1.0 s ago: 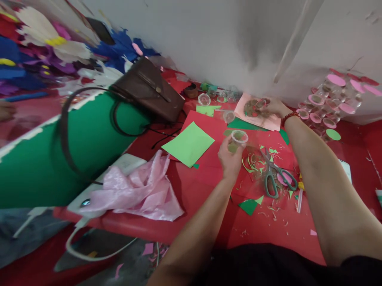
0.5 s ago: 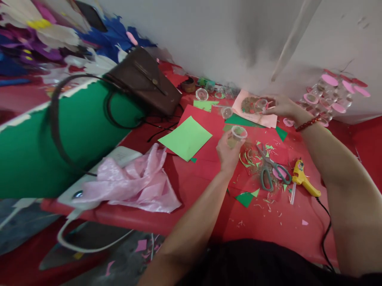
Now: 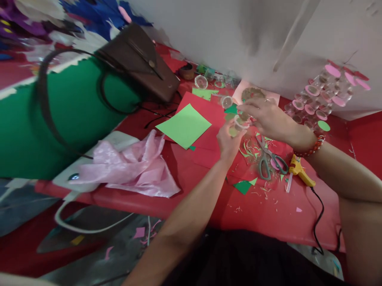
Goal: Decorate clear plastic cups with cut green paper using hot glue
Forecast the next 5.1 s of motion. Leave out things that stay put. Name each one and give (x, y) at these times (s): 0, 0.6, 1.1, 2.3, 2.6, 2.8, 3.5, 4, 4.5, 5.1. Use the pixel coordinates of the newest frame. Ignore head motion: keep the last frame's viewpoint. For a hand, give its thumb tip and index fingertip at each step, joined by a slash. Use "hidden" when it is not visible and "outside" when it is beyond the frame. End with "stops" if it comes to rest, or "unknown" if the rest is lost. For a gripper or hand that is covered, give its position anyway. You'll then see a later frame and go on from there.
clear plastic cup with green paper base: (238, 126) (238, 125) (244, 127) (274, 160) (271, 160) (266, 157) (253, 140) (262, 151) (266, 157) (266, 158)
small clear plastic cup: (245, 114) (246, 115) (271, 102) (274, 108) stops
small light green paper piece: hidden hidden hidden (284, 149) (291, 147) (279, 153) (261, 149) hidden hidden hidden
left hand: (244, 130)/(237, 119) (245, 130)/(237, 119) (250, 132)/(244, 122) (282, 174)/(276, 154) (279, 173)/(274, 153) (273, 167)/(268, 152) (262, 146)/(253, 134) (269, 160)/(266, 145) (272, 168)/(272, 152) (274, 168)/(271, 152)
right hand: (248, 122)/(235, 112) (246, 122)/(239, 111) (262, 108)/(269, 98) (295, 152)/(289, 147) (298, 156)/(299, 149) (292, 162)/(289, 159) (269, 154)/(270, 148) (274, 146)/(276, 150) (274, 152)/(276, 162) (278, 151)/(278, 162)

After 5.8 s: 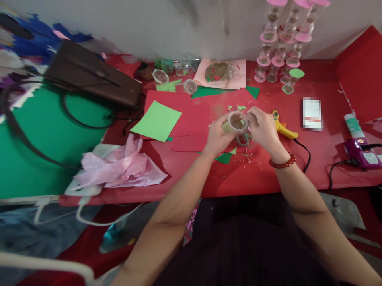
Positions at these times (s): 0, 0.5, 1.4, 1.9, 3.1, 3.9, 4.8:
left hand: (247, 130)/(242, 116) (246, 134)/(242, 119) (243, 135)/(240, 120) (241, 136)/(241, 120) (241, 133)/(241, 120) (239, 129)/(234, 115) (241, 134)/(239, 120)

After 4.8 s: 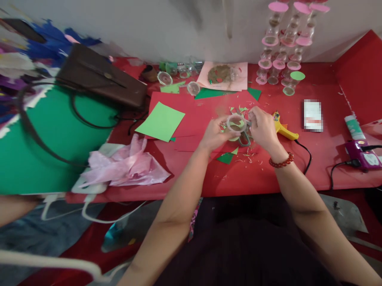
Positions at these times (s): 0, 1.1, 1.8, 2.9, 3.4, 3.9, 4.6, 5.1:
clear plastic cup with green paper base: (236, 126) (236, 120) (232, 127) (232, 130) (232, 132) (232, 134) (230, 138) (232, 129)
left hand: (243, 135)/(240, 121) (229, 119)/(231, 115) (229, 117)/(226, 126) (227, 119)/(224, 126) (225, 115)/(222, 123) (232, 121)/(226, 128) (223, 114)/(223, 114) (234, 119)/(225, 126)
right hand: (250, 116)/(248, 120) (243, 116)/(239, 112) (234, 127)/(228, 120) (236, 129)/(229, 123) (237, 132)/(228, 127) (237, 132)/(229, 128) (235, 135)/(226, 132) (234, 125)/(232, 123)

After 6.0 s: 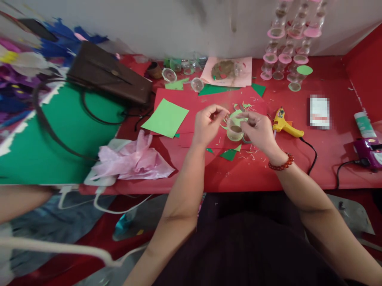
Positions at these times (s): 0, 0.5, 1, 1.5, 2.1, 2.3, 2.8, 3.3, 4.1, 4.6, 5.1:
clear plastic cup with green paper base: (235, 128) (239, 121) (243, 118) (249, 111) (244, 114) (245, 114) (242, 117) (239, 124) (241, 119) (239, 127) (240, 129)
left hand: (228, 108)/(225, 117) (238, 116)/(228, 127) (241, 119)/(234, 126) (237, 123)/(235, 121) (240, 117)/(235, 125) (234, 118)/(232, 125) (228, 107)/(230, 121) (230, 111)/(226, 121) (235, 112)/(231, 120) (230, 113)/(229, 122) (236, 118)/(228, 127)
right hand: (241, 124)/(234, 121) (243, 121)/(235, 114) (248, 119)/(239, 111) (254, 112)/(247, 107) (245, 115)/(241, 112) (249, 115)/(243, 114) (247, 116)/(242, 118) (244, 125)/(236, 118) (242, 119)/(240, 109) (242, 122)/(235, 120) (240, 125)/(233, 123)

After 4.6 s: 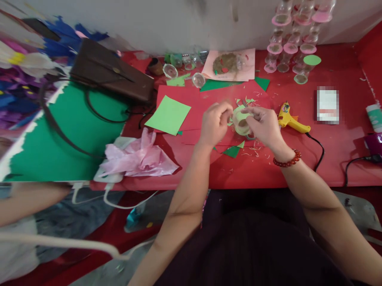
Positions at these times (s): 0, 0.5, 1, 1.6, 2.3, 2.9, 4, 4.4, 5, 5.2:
clear plastic cup with green paper base: (242, 122) (243, 125) (243, 126) (242, 126) (243, 129) (244, 127) (241, 128) (240, 130) (240, 125) (240, 126)
left hand: (233, 108)/(232, 118) (239, 114)/(231, 123) (244, 117)/(232, 124) (236, 111)/(231, 122) (236, 110)/(231, 120) (243, 118)/(233, 123) (236, 114)/(229, 124) (227, 107)/(227, 106) (239, 113)/(233, 123) (232, 116)/(231, 123)
right hand: (246, 118)/(238, 115) (243, 121)/(236, 119) (245, 122)/(237, 119) (245, 121)/(238, 120) (246, 124)/(241, 128) (244, 124)/(239, 125) (243, 123)/(236, 118) stops

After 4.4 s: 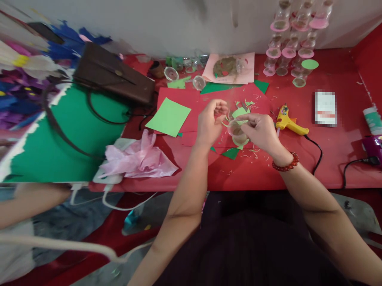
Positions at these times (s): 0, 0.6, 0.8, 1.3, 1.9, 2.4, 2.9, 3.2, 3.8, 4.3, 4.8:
clear plastic cup with green paper base: (239, 132) (239, 127) (239, 128) (238, 133) (240, 131) (240, 129) (238, 128) (238, 129) (239, 128) (243, 126) (242, 122)
left hand: (226, 110)/(226, 109) (238, 115)/(232, 125) (231, 119)/(230, 126) (236, 123)/(232, 128) (234, 121)/(233, 126) (232, 115)/(230, 117) (230, 117)/(230, 123) (230, 112)/(228, 118) (227, 107)/(225, 118) (230, 113)/(226, 123) (228, 107)/(228, 112)
right hand: (242, 127)/(233, 124) (242, 123)/(236, 121) (242, 124)/(235, 122) (241, 130)/(232, 126) (241, 127)/(232, 123) (244, 124)/(235, 121) (241, 124)/(235, 121) (242, 124)/(234, 121) (244, 124)/(236, 120) (247, 119)/(241, 116) (248, 114)/(243, 111)

